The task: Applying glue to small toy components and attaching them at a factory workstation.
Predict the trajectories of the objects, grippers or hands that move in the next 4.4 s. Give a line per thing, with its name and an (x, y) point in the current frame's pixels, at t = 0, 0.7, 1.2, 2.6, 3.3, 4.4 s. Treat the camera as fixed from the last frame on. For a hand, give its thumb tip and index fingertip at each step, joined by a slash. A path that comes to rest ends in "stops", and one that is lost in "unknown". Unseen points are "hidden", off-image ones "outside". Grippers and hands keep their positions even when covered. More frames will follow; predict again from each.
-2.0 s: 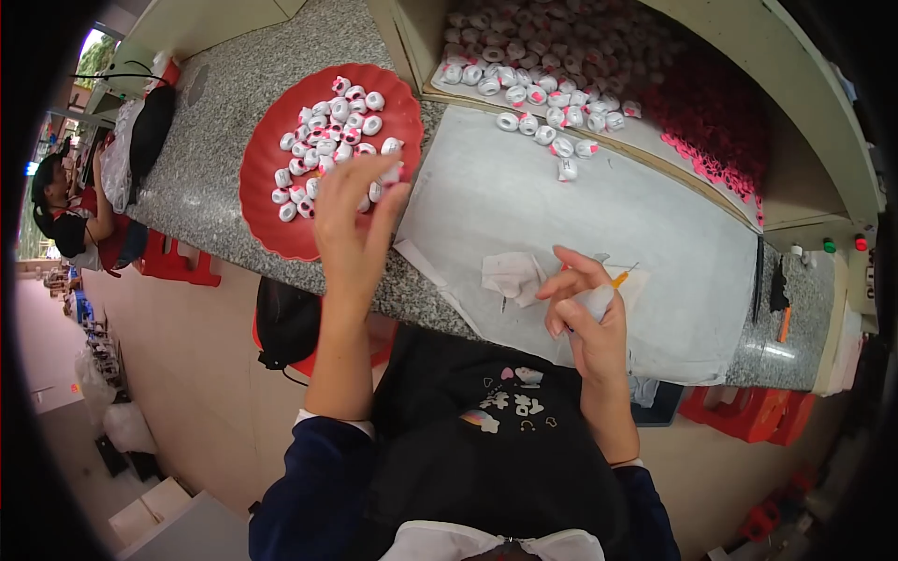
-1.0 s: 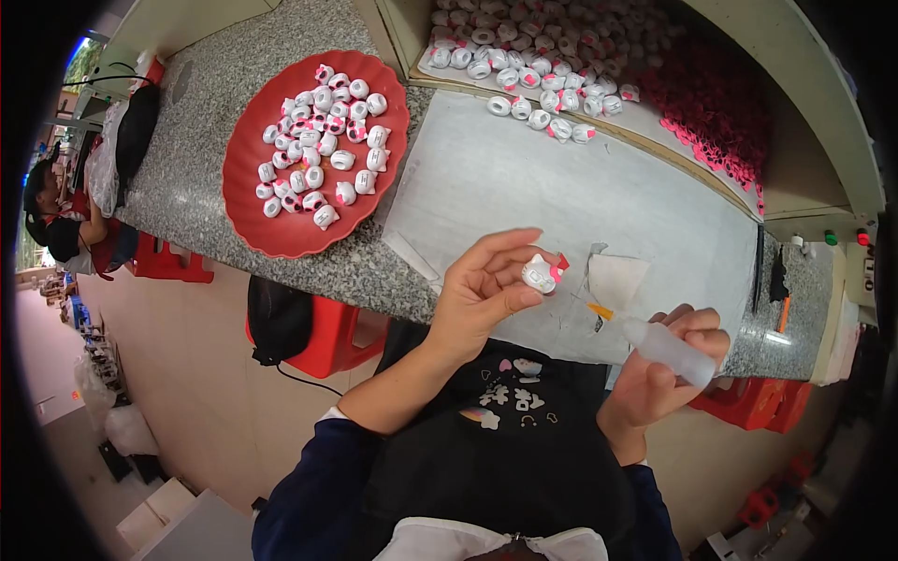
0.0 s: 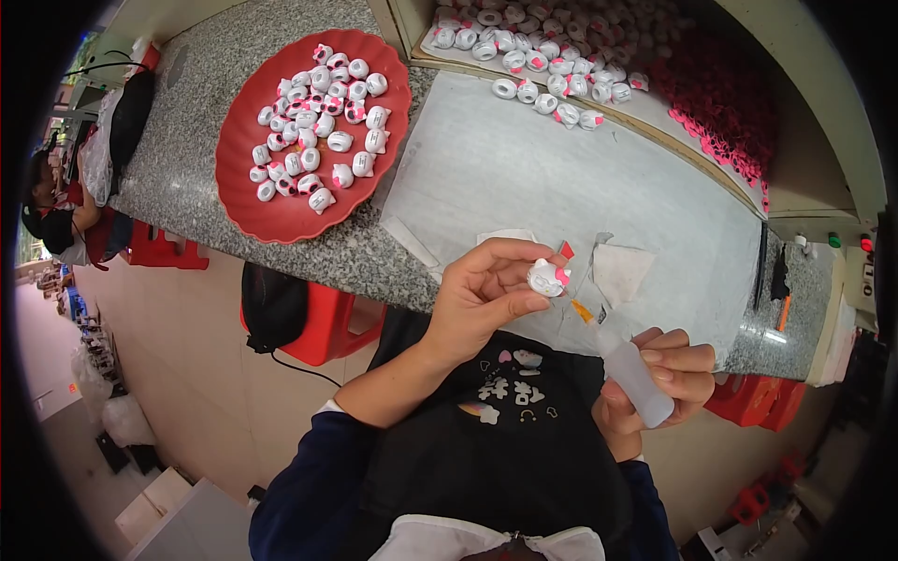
glue bottle with orange needle tip: (633, 379) (630, 378) (639, 363) (677, 269) (622, 296) (601, 303)
white toy cat head: (547, 278) (547, 282) (550, 275) (540, 248) (556, 270) (556, 290)
pink toy sunglasses: hidden hidden hidden (625, 234) (557, 280) (560, 296)
left hand: (544, 303)/(543, 251) (546, 306)/(551, 258) (550, 303)/(559, 265) (539, 275)/(537, 227) (553, 293)/(555, 257) (541, 309)/(553, 272)
right hand: (597, 391)/(661, 376) (595, 394)/(657, 378) (601, 377)/(661, 358) (636, 248)/(643, 247) (572, 283)/(585, 276) (559, 306)/(570, 276)

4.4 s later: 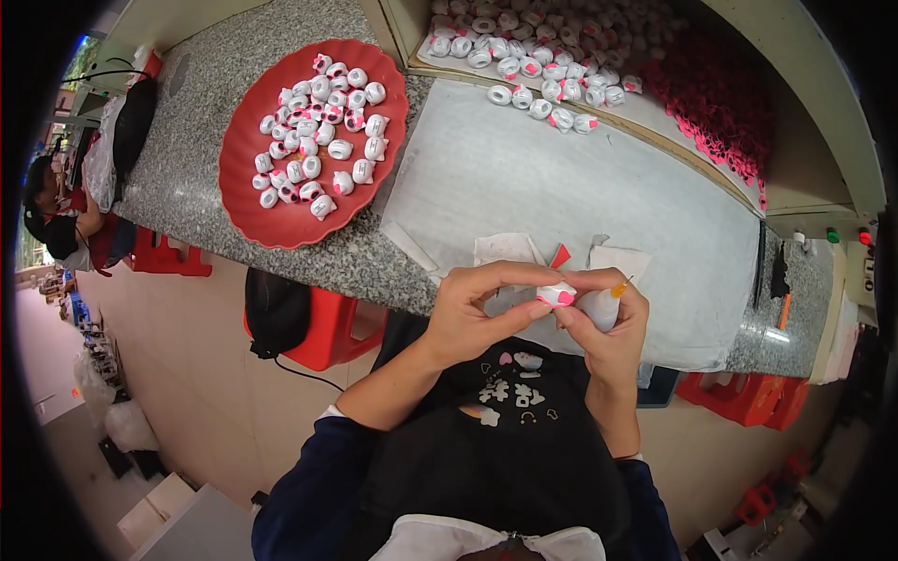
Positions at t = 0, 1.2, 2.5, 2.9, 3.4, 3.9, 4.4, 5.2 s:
glue bottle with orange needle tip: (600, 307) (662, 296) (627, 369) (630, 367) (623, 371) (655, 322) (665, 98) (629, 277)
white toy cat head: (585, 123) (606, 142) (549, 279) (549, 280) (551, 287) (525, 257) (510, 242) (549, 277)
left hand: (541, 313)/(553, 277) (601, 147)/(611, 135) (550, 300)/(554, 256) (552, 303)/(556, 259) (548, 310)/(560, 275) (525, 284)/(524, 237) (512, 270)/(504, 220) (548, 300)/(552, 256)
right hand: (559, 310)/(570, 281) (664, 310)/(671, 277) (581, 388)/(646, 363) (590, 380)/(649, 363) (581, 387)/(642, 366) (627, 329)/(672, 311) (658, 101)/(667, 85) (587, 270)/(592, 267)

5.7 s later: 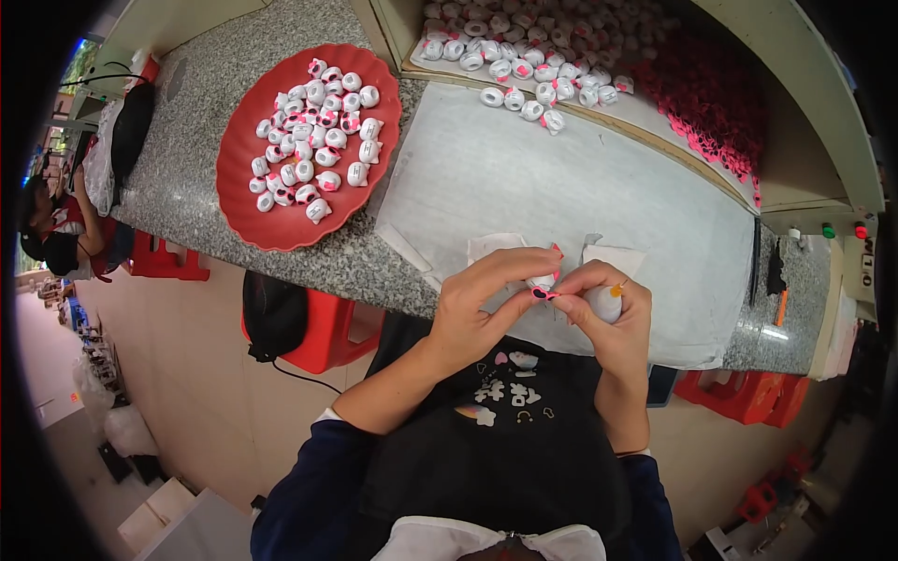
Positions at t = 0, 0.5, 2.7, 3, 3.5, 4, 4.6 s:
glue bottle with orange needle tip: (605, 302) (596, 312) (653, 301) (642, 302) (679, 313) (613, 369) (611, 366)
white toy cat head: hidden hidden hidden (576, 133) (525, 241) (530, 272) (533, 275)
left hand: (535, 297)/(546, 266) (534, 304)/(540, 271) (607, 124)/(616, 113) (582, 145)/(593, 127) (531, 258)/(542, 222) (530, 296)/(527, 245) unknown
right hand: (559, 299)/(566, 294) (548, 319)/(568, 273) (624, 297)/(631, 258) (637, 316)/(641, 270) (676, 319)/(694, 298) (566, 384)/(629, 364) (570, 380)/(628, 362)

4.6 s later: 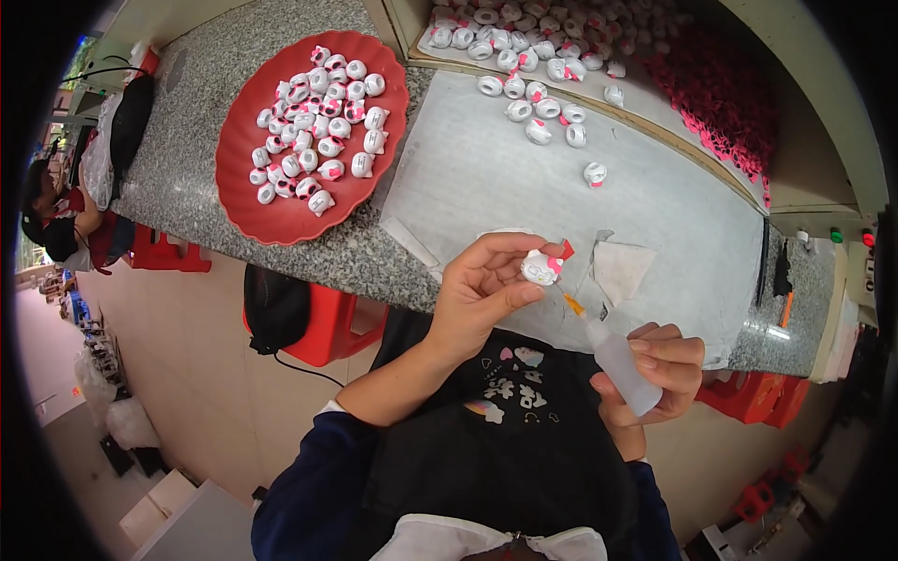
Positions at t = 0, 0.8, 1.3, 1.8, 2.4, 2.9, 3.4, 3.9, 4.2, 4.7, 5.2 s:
glue bottle with orange needle tip: (623, 367) (617, 368) (637, 336) (676, 76) (686, 94) (633, 297) (616, 310) (617, 310) (617, 316) (591, 292) (658, 309)
white toy cat head: (544, 272) (548, 277) (534, 261) (500, 227) (517, 237) (559, 268) (562, 283) (571, 293) (566, 302) (412, 197) hidden
white toy cat head: (595, 174) (595, 174) (595, 174) (595, 174) (595, 174) (595, 174) (595, 174) (595, 174) (595, 174) (595, 174) (578, 203)
pink toy sunglasses: hidden hidden hidden hidden (660, 86) (565, 287) (569, 293) (575, 300) (571, 309) hidden hidden
right hand: (581, 381)/(640, 364) (576, 379)/(636, 364) (609, 350)/(656, 327) (663, 77)/(671, 63) (669, 93)/(671, 82) (581, 291)/(590, 284) (568, 312)/(596, 268) (569, 309)/(576, 273) (566, 313)/(575, 280) (545, 292)/(562, 229) (647, 326)/(667, 282)

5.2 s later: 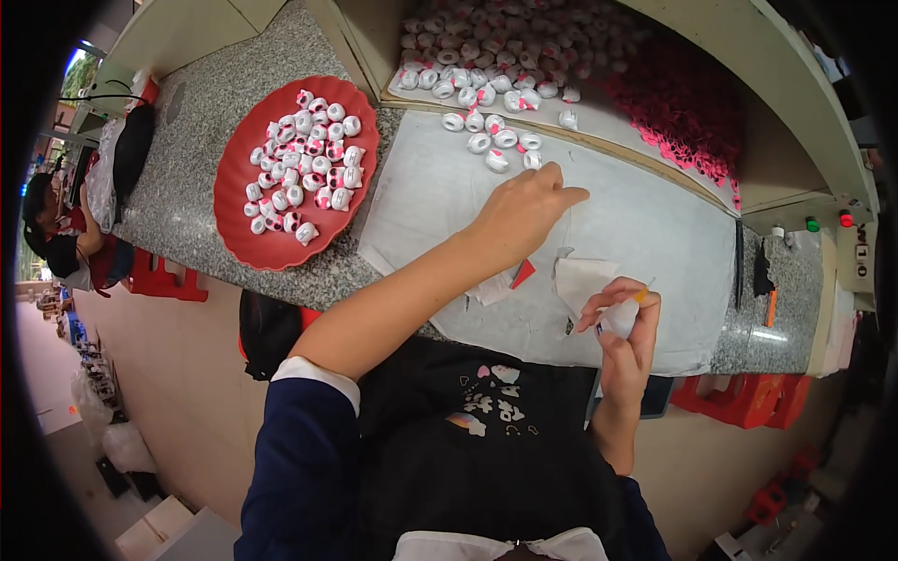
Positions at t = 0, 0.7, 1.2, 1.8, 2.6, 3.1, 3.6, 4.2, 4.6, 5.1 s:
glue bottle with orange needle tip: (619, 316) (609, 355) (579, 363) (583, 365) (583, 364) (579, 360) (652, 168) (606, 199) (579, 270) (582, 306)
white toy cat head: (535, 223) (502, 274) (503, 280) (507, 284) (506, 284) (504, 284) (444, 243) (507, 250) (518, 276) (516, 286)
pink toy sunglasses: hidden hidden hidden hidden hidden hidden hidden (548, 209) (537, 271) (522, 307)
left hand: (558, 211)/(572, 198) (496, 293)/(498, 250) (500, 301)/(500, 257) (502, 304)/(506, 261) (505, 307)/(506, 265) (502, 303)/(509, 273) (446, 265)/(434, 224) (502, 271)/(501, 231) (514, 298)/(514, 254) (508, 305)/(517, 275)
right hand: (609, 333)/(626, 289) (581, 369)/(629, 344) (539, 389)/(597, 358) (536, 382)/(595, 365) (545, 383)/(600, 359) (541, 380)/(594, 354) (631, 171)/(636, 153) (568, 208)/(578, 190) (538, 273)/(544, 267) (538, 306)/(548, 301)

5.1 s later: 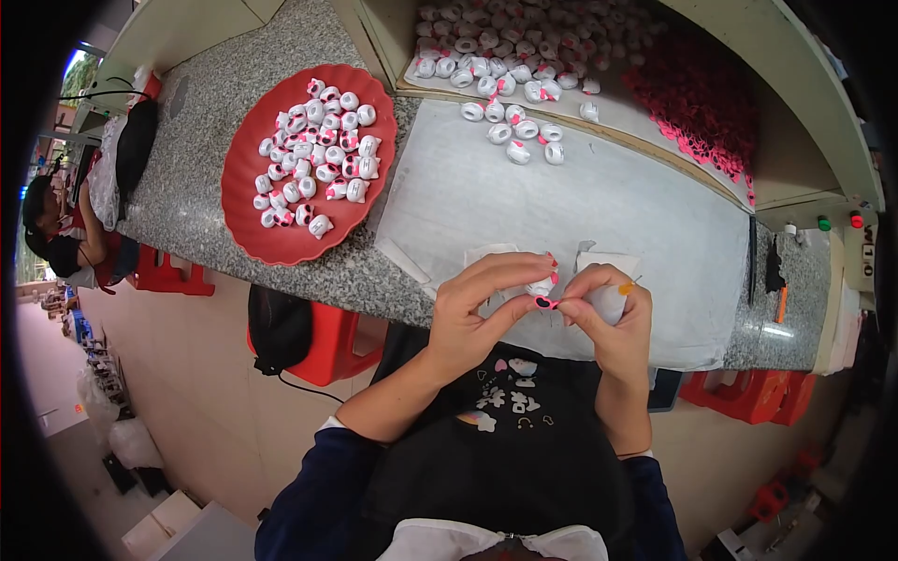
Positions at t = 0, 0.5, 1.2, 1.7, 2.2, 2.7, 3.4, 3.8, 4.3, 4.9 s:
glue bottle with orange needle tip: (606, 303) (597, 311) (597, 312) (602, 319) (624, 284) (644, 308) (631, 372) (619, 371) (619, 371) (610, 374)
white toy cat head: (540, 282) (537, 285) (551, 301) (551, 319) (335, 219) stops
white toy cat head: (554, 153) (554, 153) (554, 153) (554, 153) (554, 153) (579, 149) (537, 279) (538, 282) (537, 285) (539, 293)
pink toy sunglasses: (546, 303) (542, 294) (556, 306) (560, 324) hidden hidden hidden hidden hidden hidden
left hand: (532, 302)/(542, 271) (532, 305)/(536, 268) (536, 319)/(546, 285) (541, 339)/(553, 308) (461, 194)/(470, 167) (589, 160)/(594, 147) (528, 300)/(531, 255) (535, 304)/(539, 259) (531, 306)/(536, 260) (538, 316)/(545, 274)
right hand: (562, 302)/(572, 298) (553, 317)/(574, 275) (553, 314)/(564, 286) (559, 332)/(570, 303) (598, 293)/(616, 243) (637, 320)/(645, 290) (593, 388)/(652, 364) (571, 388)/(636, 368) (577, 388)/(639, 367) (568, 389)/(627, 370)

